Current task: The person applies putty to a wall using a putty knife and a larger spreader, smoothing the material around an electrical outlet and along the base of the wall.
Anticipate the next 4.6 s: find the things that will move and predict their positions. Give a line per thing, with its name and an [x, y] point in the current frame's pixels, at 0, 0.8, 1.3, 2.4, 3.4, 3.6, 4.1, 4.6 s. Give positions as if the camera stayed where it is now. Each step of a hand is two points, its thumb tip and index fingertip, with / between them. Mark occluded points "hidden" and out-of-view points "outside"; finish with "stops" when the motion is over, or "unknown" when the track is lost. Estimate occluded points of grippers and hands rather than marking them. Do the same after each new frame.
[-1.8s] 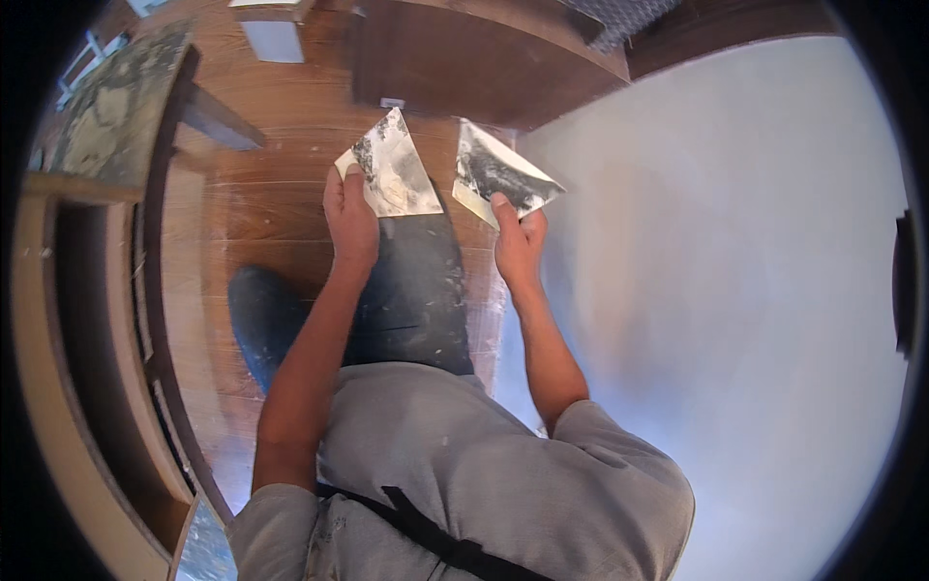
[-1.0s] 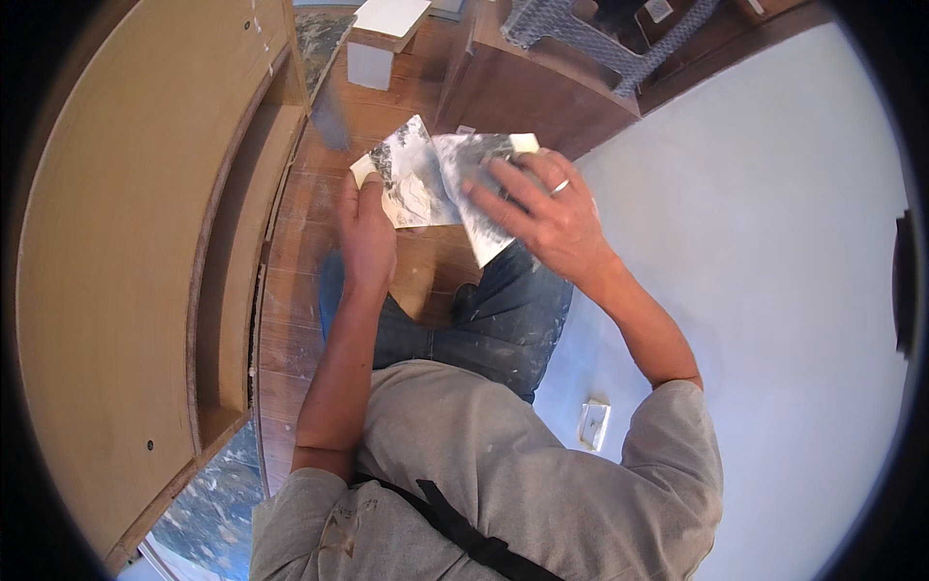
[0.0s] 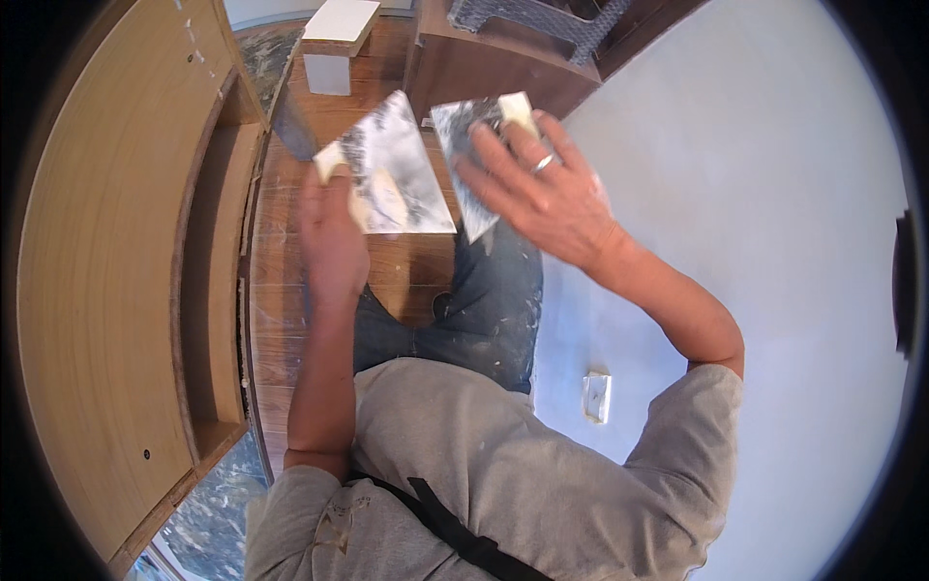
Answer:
large metal putty spreader: [386, 171] [492, 163] [502, 171] [510, 172] stops
smaller metal putty knife: [479, 151] [560, 193] [564, 190] [585, 185] [575, 172] [588, 171] [567, 201] [574, 197]
left hand: [330, 174]/[339, 160] [470, 153]/[473, 151] [480, 156]/[486, 158] [491, 156]/[495, 160] stops
right hand: [505, 187]/[470, 157] [564, 200]/[557, 193] [568, 198]/[564, 192] [588, 190]/[587, 183] [578, 179]/[578, 173] [590, 179]/[589, 172] [570, 209]/[568, 202] [577, 203]/[578, 197]

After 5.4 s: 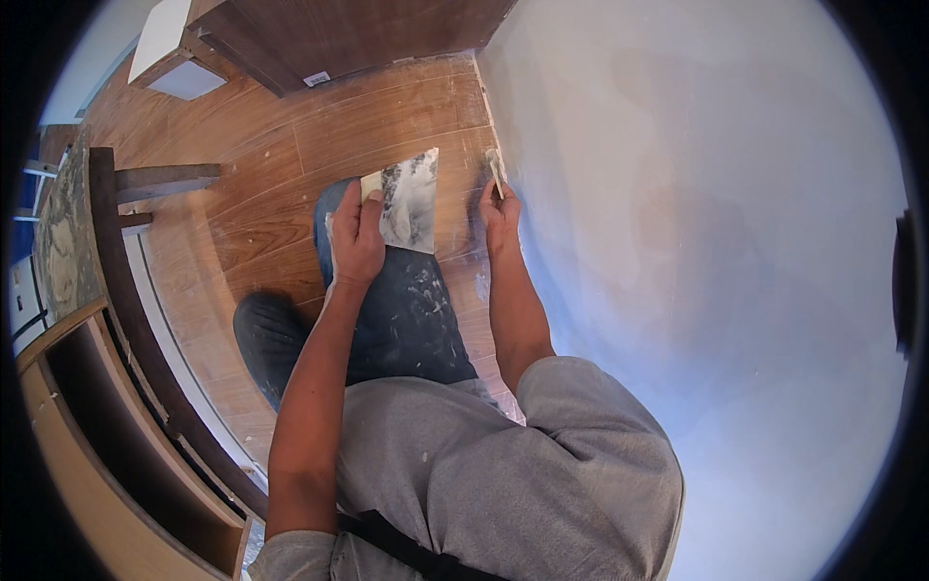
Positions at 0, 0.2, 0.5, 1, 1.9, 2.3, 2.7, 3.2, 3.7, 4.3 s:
large metal putty spreader: [404, 202] [399, 205] [405, 202] [399, 204] [397, 207] [403, 202] [406, 201] [395, 201] [256, 271] [198, 340]
smaller metal putty knife: [495, 171] [496, 166] [510, 158] [490, 174] [514, 147] [493, 175] [505, 167] [513, 197] [314, 308] [176, 382]
left hand: [371, 194]/[379, 194] [368, 197]/[376, 194] [373, 194]/[378, 192] [371, 195]/[377, 195] [368, 199]/[374, 190] [372, 195]/[376, 194] [375, 192]/[379, 187] [356, 199]/[368, 190] [228, 295]/[239, 270] [178, 358]/[181, 330]
right hand: [500, 181]/[497, 174] [502, 173]/[500, 166] [514, 164]/[514, 156] [495, 184]/[491, 177] [517, 158]/[513, 149] [499, 187]/[494, 180] [509, 175]/[507, 169] [519, 206]/[511, 198] [380, 332]/[306, 302] [230, 390]/[161, 397]

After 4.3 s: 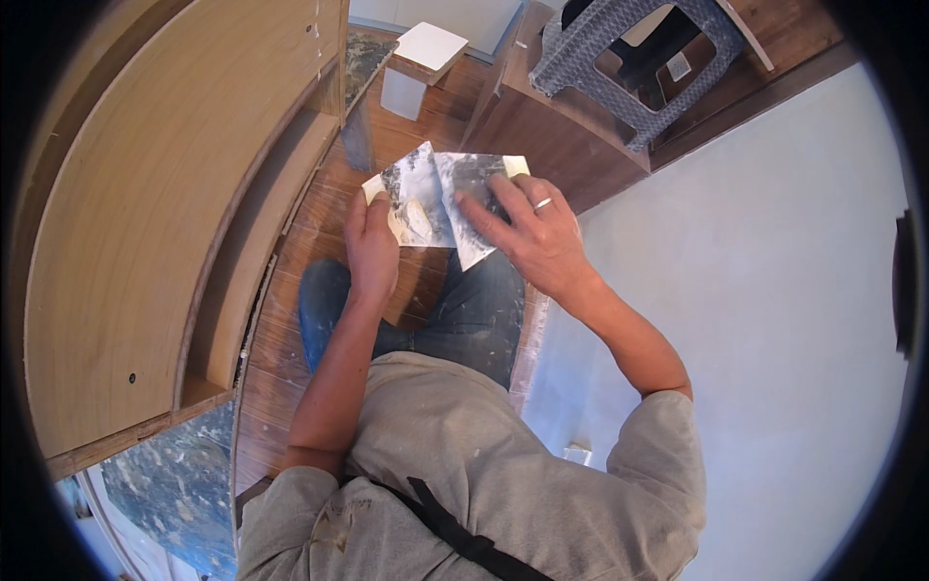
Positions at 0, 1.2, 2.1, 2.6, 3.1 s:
large metal putty spreader: [411, 198] [414, 187] [419, 164] [487, 205] [493, 209]
smaller metal putty knife: [476, 198] [472, 192] [512, 243] [569, 264] [576, 260]
left hand: [381, 195]/[389, 184] [391, 186]/[397, 169] [390, 151]/[400, 153] [465, 195]/[467, 195] [470, 198]/[473, 199]
right hand: [508, 219]/[470, 195] [492, 226]/[460, 199] [509, 247]/[506, 241] [573, 273]/[565, 267] [579, 266]/[575, 259]

